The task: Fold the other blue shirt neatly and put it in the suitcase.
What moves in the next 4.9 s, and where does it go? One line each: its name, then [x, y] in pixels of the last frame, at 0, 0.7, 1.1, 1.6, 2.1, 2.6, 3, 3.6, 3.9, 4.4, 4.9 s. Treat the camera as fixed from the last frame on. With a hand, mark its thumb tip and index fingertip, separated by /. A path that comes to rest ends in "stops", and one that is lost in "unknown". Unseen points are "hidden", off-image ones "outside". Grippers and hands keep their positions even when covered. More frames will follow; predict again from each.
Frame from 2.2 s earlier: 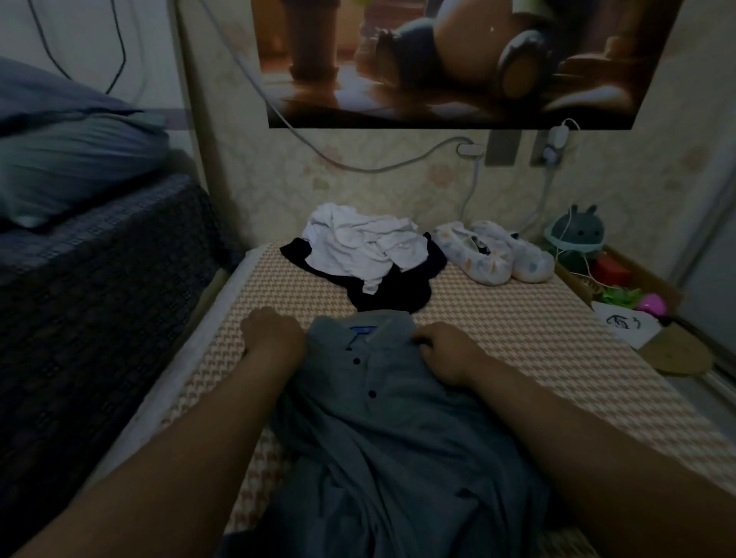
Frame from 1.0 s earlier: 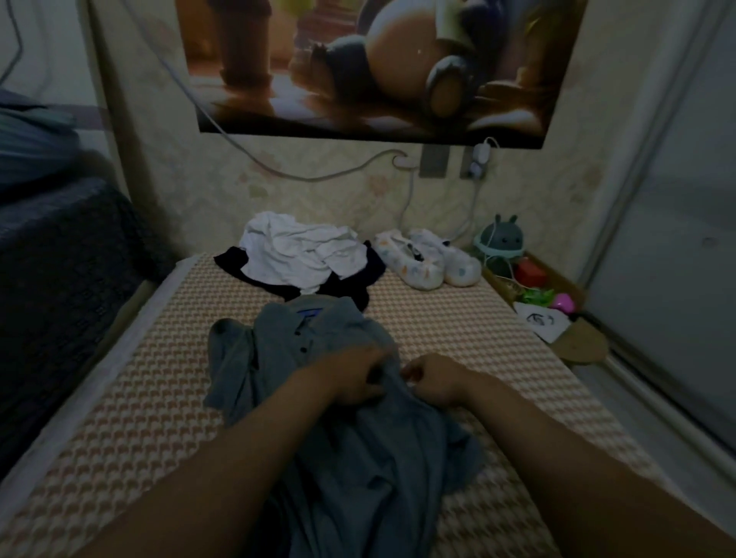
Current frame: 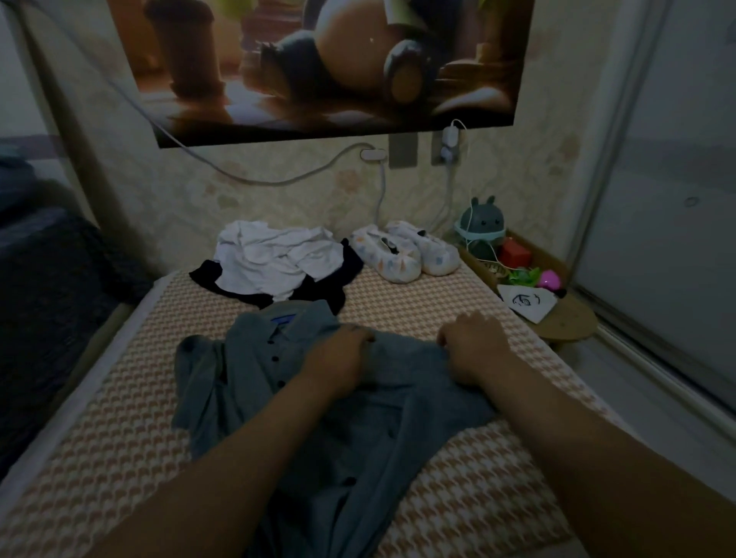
blue polo shirt: [328, 420] [342, 408] [312, 420] [288, 418] [258, 452] [260, 460] [266, 447] [277, 433] [274, 446] [283, 427] [284, 383]
left hand: [363, 354]/[372, 333] [387, 332]/[391, 315] [221, 379]/[219, 353] [75, 380]/[76, 366] [201, 447]/[240, 439] [198, 459]/[205, 452] [200, 454]/[226, 441] [190, 466]/[198, 479] [241, 432]/[238, 426] [223, 382]/[214, 396] [255, 414]/[241, 362]
right hand: [448, 355]/[439, 337] [397, 338]/[391, 310] [312, 368]/[308, 345] [185, 430]/[208, 382] [290, 422]/[278, 430] [365, 460]/[356, 476] [353, 461]/[340, 458] [365, 383]/[364, 368] [340, 413]/[359, 394] [395, 321]/[399, 327] [316, 361]/[316, 333]

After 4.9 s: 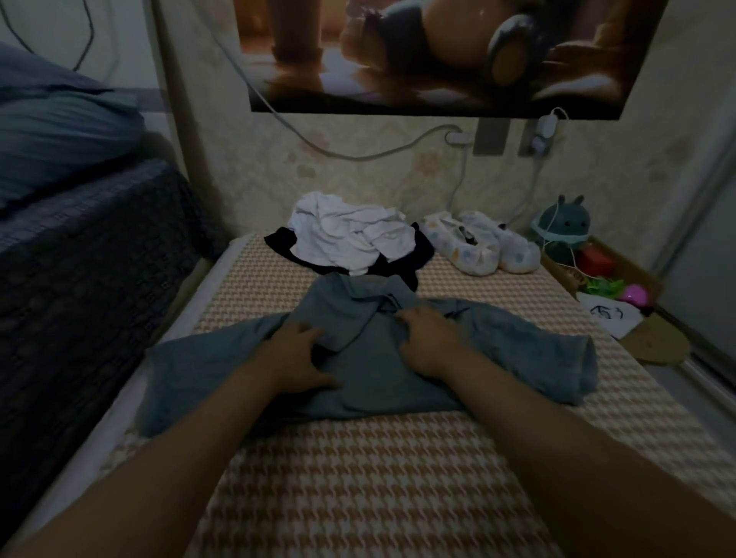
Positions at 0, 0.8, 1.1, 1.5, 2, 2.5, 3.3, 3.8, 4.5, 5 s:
blue polo shirt: [366, 357] [368, 360] [372, 351] [388, 382] [384, 390] [387, 388] [380, 375] [388, 382] [389, 387] [377, 390]
left hand: [340, 381]/[324, 330] [431, 401]/[425, 374] [422, 385]/[432, 367] [436, 485]/[438, 476] [383, 344]/[414, 306] [394, 294]/[389, 274] [521, 398]/[519, 378] [495, 450]/[488, 448] [417, 409]/[434, 413] [227, 414]/[216, 440]
right hand: [400, 340]/[398, 312] [483, 368]/[487, 366] [530, 337]/[525, 348] [536, 432]/[540, 419] [473, 348]/[459, 326] [494, 308]/[492, 303] [539, 352]/[550, 346] [577, 429]/[585, 419] [490, 441]/[480, 430] [308, 470]/[295, 423]

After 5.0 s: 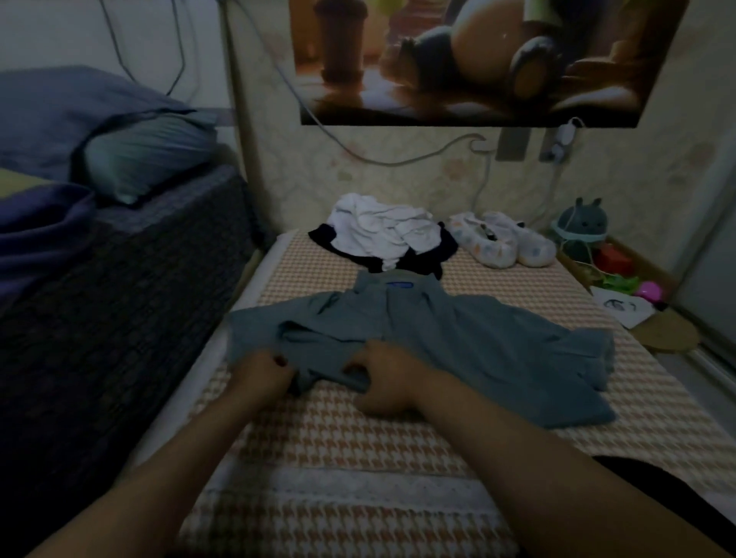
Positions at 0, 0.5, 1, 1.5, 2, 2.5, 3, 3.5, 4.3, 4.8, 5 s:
blue polo shirt: [408, 345] [401, 352] [405, 357] [392, 361] [398, 367] [399, 360] [403, 364] [397, 356] [400, 352] [419, 347] [424, 344]
left hand: [293, 358]/[285, 376] [245, 388]/[234, 367] [344, 327]/[348, 322] [311, 287]/[313, 270] [338, 296]/[324, 298] [325, 270]/[326, 275] [389, 308]/[389, 291] [470, 316]/[469, 298] [573, 374]/[553, 340] [633, 391]/[610, 376] [610, 373]/[600, 372]
right hand: [356, 397]/[344, 366] [354, 403]/[339, 382] [363, 350]/[364, 315] [381, 306]/[382, 294] [435, 289]/[441, 286] [474, 275]/[475, 283] [468, 288]/[465, 279] [514, 296]/[518, 306] [575, 340]/[574, 332] [602, 339]/[613, 353] [610, 326]/[625, 338]

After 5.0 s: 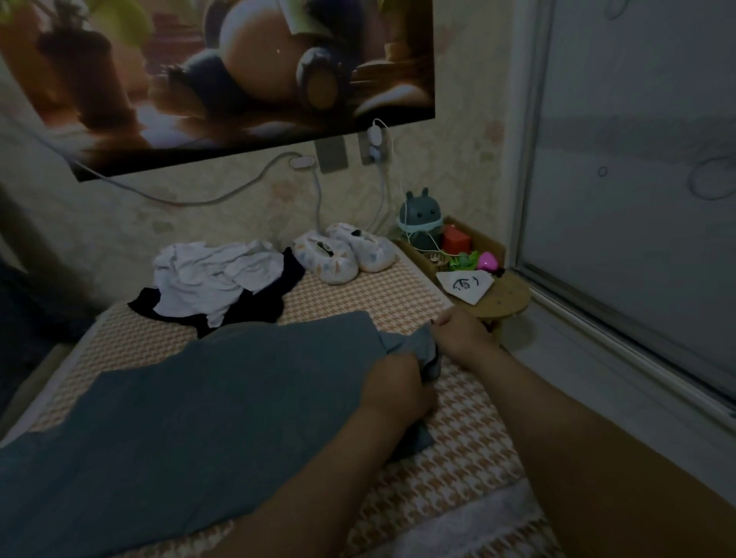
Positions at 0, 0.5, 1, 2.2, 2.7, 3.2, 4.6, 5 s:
blue polo shirt: [224, 420] [197, 431] [203, 435] [184, 445] [192, 436] [190, 438] [178, 453] [129, 467]
left hand: [427, 377]/[416, 382] [324, 397]/[316, 417] [313, 368]/[311, 364] [284, 386]/[289, 383] [338, 347]/[340, 339] [309, 333]/[314, 334] [224, 387]/[226, 362] [213, 517]/[202, 410]
right hand: [427, 323]/[440, 332] [339, 308]/[343, 322] [337, 380]/[347, 351] [335, 411]/[336, 365] [340, 361]/[345, 342] [310, 383]/[320, 371] [232, 380]/[245, 345] [199, 437]/[198, 397]

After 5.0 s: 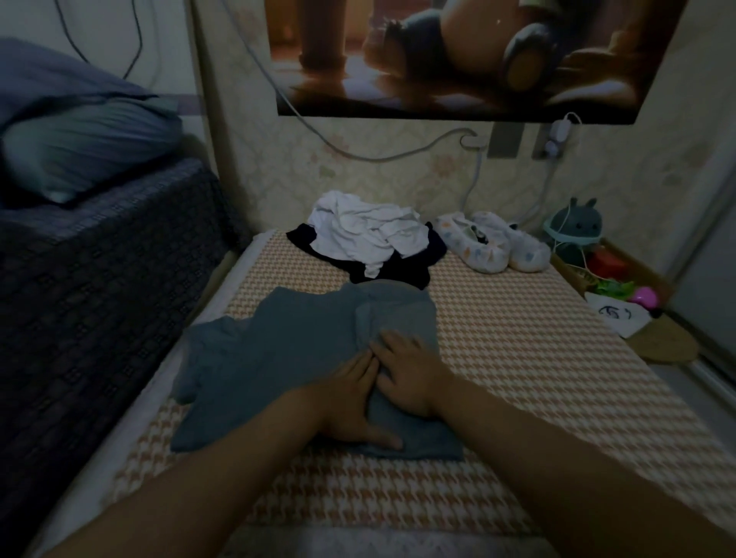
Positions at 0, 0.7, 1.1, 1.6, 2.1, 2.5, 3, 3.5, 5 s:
blue polo shirt: [322, 374] [316, 364] [324, 358] [321, 369] [326, 365] [339, 367] [389, 365] [391, 369] [389, 382]
left hand: [402, 445]/[385, 348] [214, 352]/[223, 346] [196, 345]/[192, 331] [228, 364]/[219, 358] [241, 380]/[228, 367] [264, 362]/[252, 358] [448, 369]/[452, 378] [398, 419]/[384, 352] [347, 291]/[352, 289]
right hand: [375, 371]/[372, 335] [240, 342]/[230, 327] [210, 338]/[199, 314] [279, 310]/[281, 320] [264, 352]/[230, 337] [301, 307]/[297, 304] [418, 326]/[419, 313] [401, 358]/[407, 355] [406, 302]/[404, 297]

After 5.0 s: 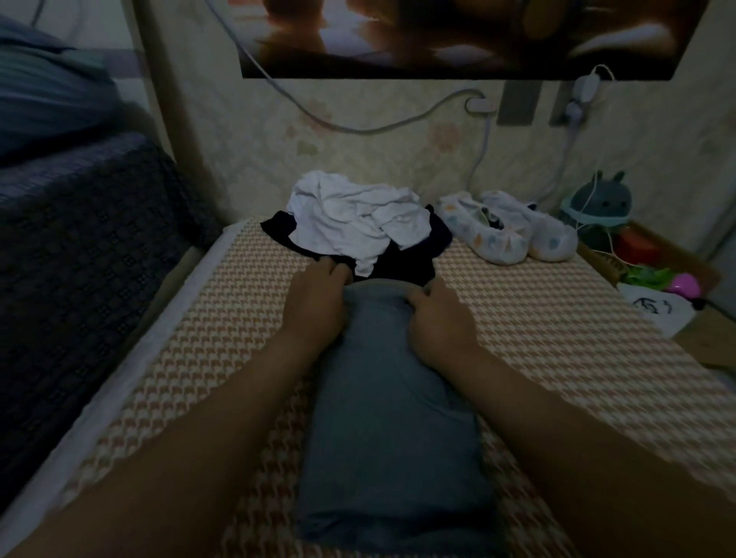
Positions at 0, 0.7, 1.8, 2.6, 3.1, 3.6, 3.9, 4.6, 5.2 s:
blue polo shirt: [391, 414] [389, 407] [385, 403] [396, 417] [390, 416] [417, 441] [419, 420] [407, 404] [468, 491]
left hand: [332, 297]/[338, 294] [384, 422]/[368, 358] [341, 470]/[363, 458] [421, 450]/[433, 413] [399, 425]/[382, 370] [366, 451]/[374, 411] [363, 390]/[337, 341] [367, 375]/[356, 354] [460, 412]/[410, 391]
right hand: [409, 309]/[405, 301] [392, 387]/[389, 357] [424, 491]/[400, 424] [441, 370]/[444, 373] [429, 508]/[407, 388] [464, 483]/[466, 443] [468, 407]/[468, 351] [425, 387]/[421, 344] [468, 474]/[476, 433]

